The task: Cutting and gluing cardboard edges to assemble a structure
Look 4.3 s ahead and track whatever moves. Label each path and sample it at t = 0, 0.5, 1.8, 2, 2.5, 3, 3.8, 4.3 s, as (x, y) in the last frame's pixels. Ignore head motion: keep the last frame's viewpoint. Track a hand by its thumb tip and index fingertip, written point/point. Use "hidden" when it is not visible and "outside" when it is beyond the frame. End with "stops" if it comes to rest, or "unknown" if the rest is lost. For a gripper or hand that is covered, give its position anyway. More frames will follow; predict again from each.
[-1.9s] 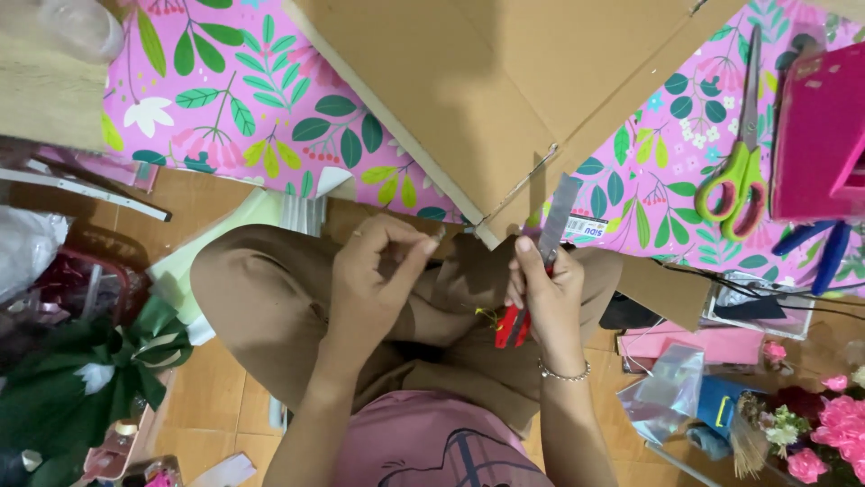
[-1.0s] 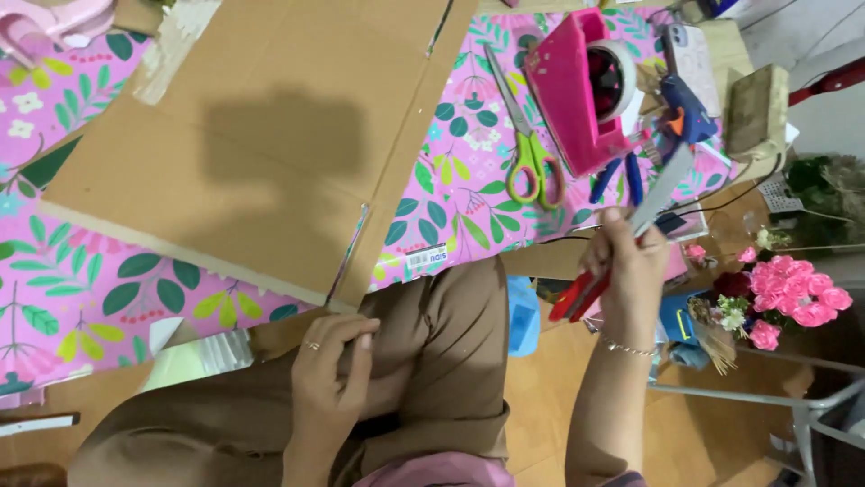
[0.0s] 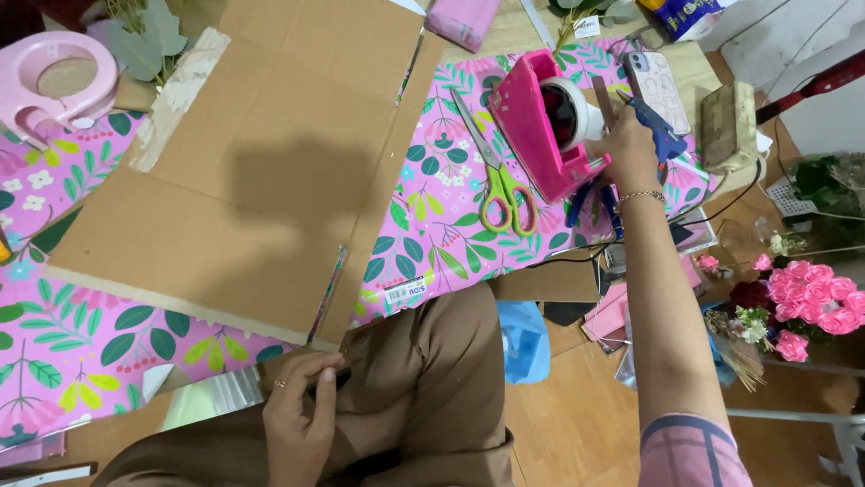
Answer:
red utility knife: (616, 142) (636, 130) (350, 281) (304, 325) (249, 316) (215, 331) (208, 329) (200, 331)
white foam block: (595, 124) (617, 88) (317, 258) (279, 323) (100, 353) (15, 340) (15, 343) (30, 336)
left hand: (331, 377)/(339, 362) (291, 373)/(292, 379) outside (225, 461)/(235, 400) (114, 397)/(114, 382) (40, 366)/(20, 360) (33, 384)/(6, 384) (44, 374)/(14, 387)
right hand: (584, 147)/(617, 118) (607, 108)/(639, 93) (350, 302)/(319, 255) (309, 356)/(274, 310) (215, 304)/(212, 302) (172, 326)/(195, 332) (176, 321)/(196, 324) (163, 331)/(178, 318)

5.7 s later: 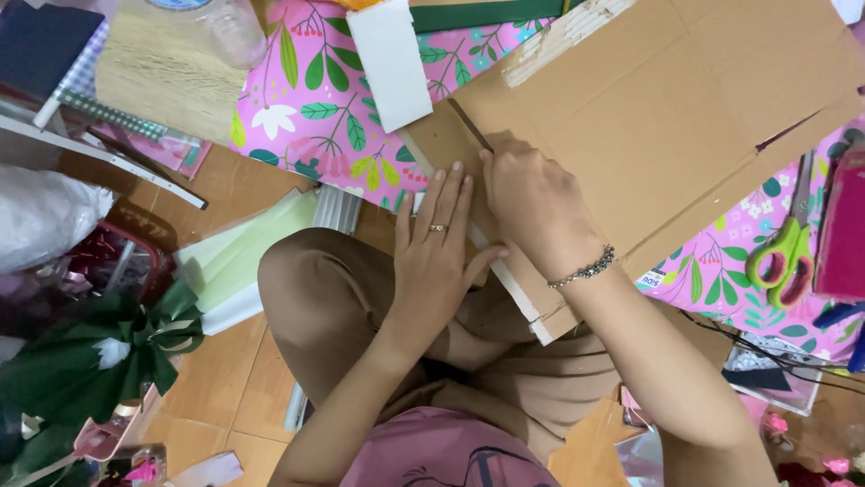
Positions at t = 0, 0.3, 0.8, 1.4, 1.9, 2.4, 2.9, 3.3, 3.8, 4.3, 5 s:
red utility knife: (520, 183) (527, 194) (545, 213) (566, 247) (586, 278) (602, 297) (612, 322) (621, 337) (630, 353) (633, 367) (658, 341)
left hand: (513, 250)/(470, 178) (508, 250)/(466, 179) (508, 249)/(467, 180) (508, 251)/(467, 181) (510, 252)/(467, 182) (510, 253)/(470, 182) (512, 254)/(473, 181) (512, 254)/(474, 180) (513, 253)/(476, 180) (515, 255)/(475, 179) (526, 281)/(513, 227)
right hand: (491, 153)/(511, 169) (498, 165)/(520, 188) (528, 195)/(537, 211) (536, 227)/(559, 240) (556, 259)/(583, 276) (566, 275)/(597, 296) (588, 297)/(610, 325) (592, 309)/(622, 342) (601, 330)/(628, 366) (606, 344)/(629, 371) (663, 333)/(657, 312)

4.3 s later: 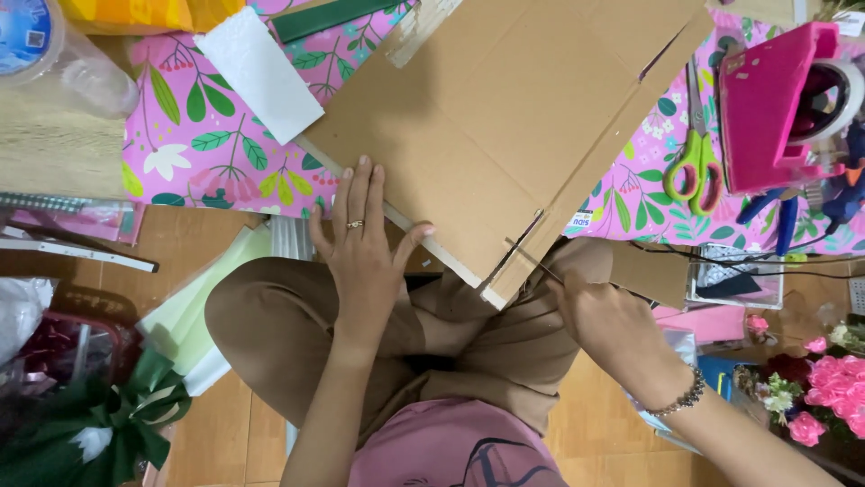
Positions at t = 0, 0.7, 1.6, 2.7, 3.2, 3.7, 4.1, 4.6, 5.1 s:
red utility knife: (585, 300) (583, 269) (508, 237) (454, 182) (429, 156) (424, 150) (428, 153) (442, 161) (456, 174)
left hand: (441, 229)/(381, 169) (453, 251)/(424, 204) (507, 296)/(501, 285) (391, 208)/(373, 184) (414, 203)/(371, 153) (411, 206)/(370, 149) stops
right hand: (556, 287)/(584, 306) (585, 261)/(575, 242) (498, 277)/(524, 251) (455, 196)/(457, 171) (411, 162)/(430, 155) (407, 155)/(431, 159) (412, 150)/(441, 158) (430, 163)/(460, 172) (438, 180)/(473, 182)

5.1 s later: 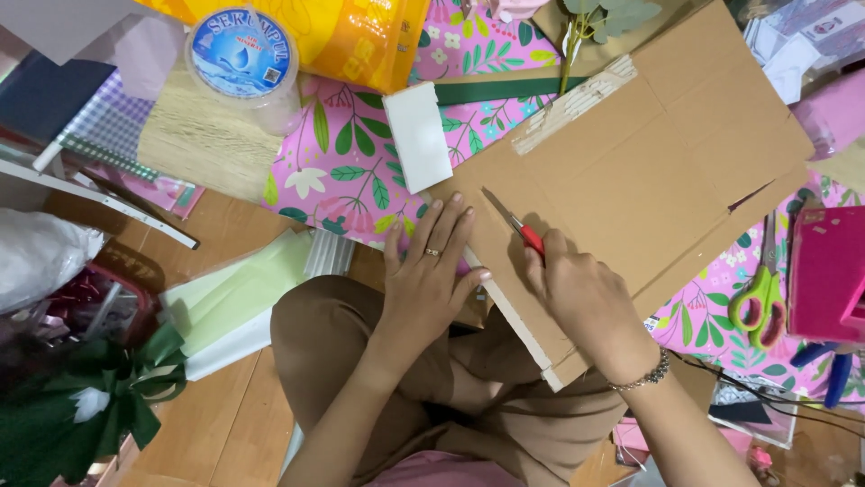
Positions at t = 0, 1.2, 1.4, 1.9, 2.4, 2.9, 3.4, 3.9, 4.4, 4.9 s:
red utility knife: (542, 252) (569, 292) (575, 301) (586, 323) (596, 342) (601, 356) (591, 362) (600, 373) (612, 395) (615, 405)
left hand: (495, 271)/(473, 210) (495, 273)/(474, 212) (496, 273)/(475, 213) (495, 273)/(475, 213) (492, 272)/(471, 209) (490, 268)/(470, 208) (523, 293)/(531, 247) (526, 281)/(530, 239) (530, 272)/(529, 233) (535, 279)/(531, 229)
right hand: (527, 253)/(553, 262) (556, 294)/(580, 304) (560, 303)/(585, 312) (571, 326)/(597, 336) (587, 348)/(614, 342) (592, 363)/(616, 356) (584, 367)/(605, 348) (594, 377)/(621, 381) (607, 399)/(628, 395) (610, 411)/(634, 402)

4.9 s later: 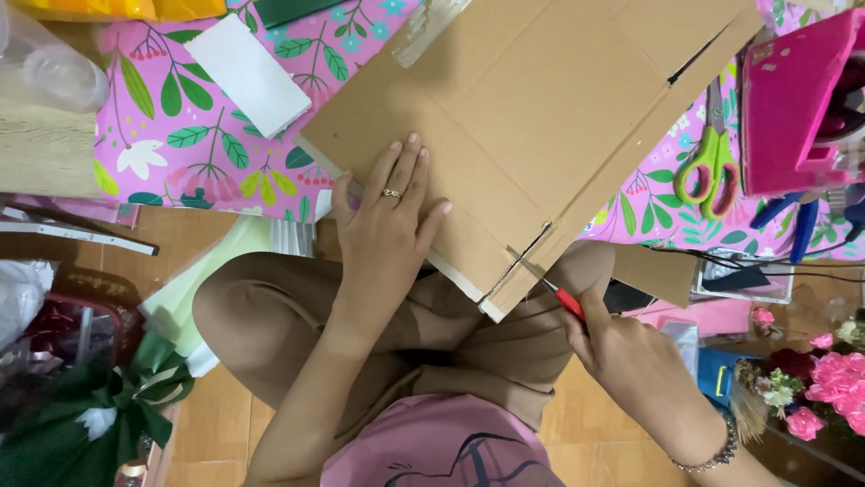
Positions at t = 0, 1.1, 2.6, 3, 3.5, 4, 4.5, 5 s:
red utility knife: (574, 310) (603, 310) (571, 238) (556, 233) (534, 287) (531, 283) stops
large brown cardboard sheet: (537, 101) (523, 86) (521, 54) stops
left hand: (446, 203)/(422, 148) (426, 217)/(396, 150) (449, 232)/(458, 215) (461, 304)/(458, 318) (462, 269)/(461, 210) (448, 241)/(459, 231) (459, 241)/(465, 227) (473, 234)/(478, 237)
right hand: (570, 318)/(595, 302) (592, 326)/(603, 328) (547, 233)/(546, 238) (529, 234)/(531, 229) (523, 292)/(528, 292) (519, 284)/(525, 279) (520, 276)/(531, 276) (524, 278)/(539, 276)

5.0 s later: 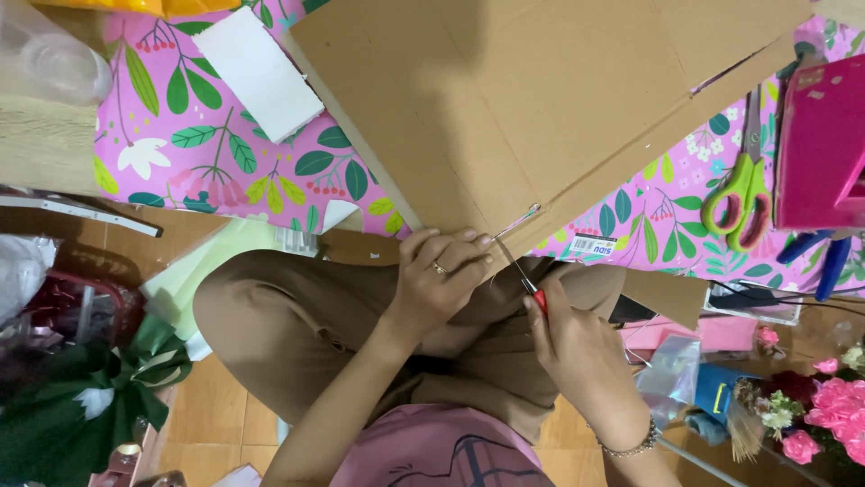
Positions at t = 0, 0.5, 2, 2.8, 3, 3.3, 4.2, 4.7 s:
red utility knife: (542, 303) (544, 303) (522, 291) (557, 259) (576, 259) (587, 282) (574, 281) (571, 284)
large brown cardboard sheet: (541, 76) (541, 76) (531, 82) (522, 87) stops
left hand: (483, 256)/(488, 261) (483, 247)/(484, 259) (491, 244)/(475, 271) (495, 249)/(494, 256) (494, 254)/(507, 249) (503, 256)/(512, 246) stops
right hand: (533, 304)/(549, 302) (535, 307)/(553, 294) (508, 286)/(513, 290) (547, 244)/(534, 239) (570, 248)/(551, 246) (573, 285)/(583, 279) (564, 277)/(583, 277) (566, 278)/(590, 282)

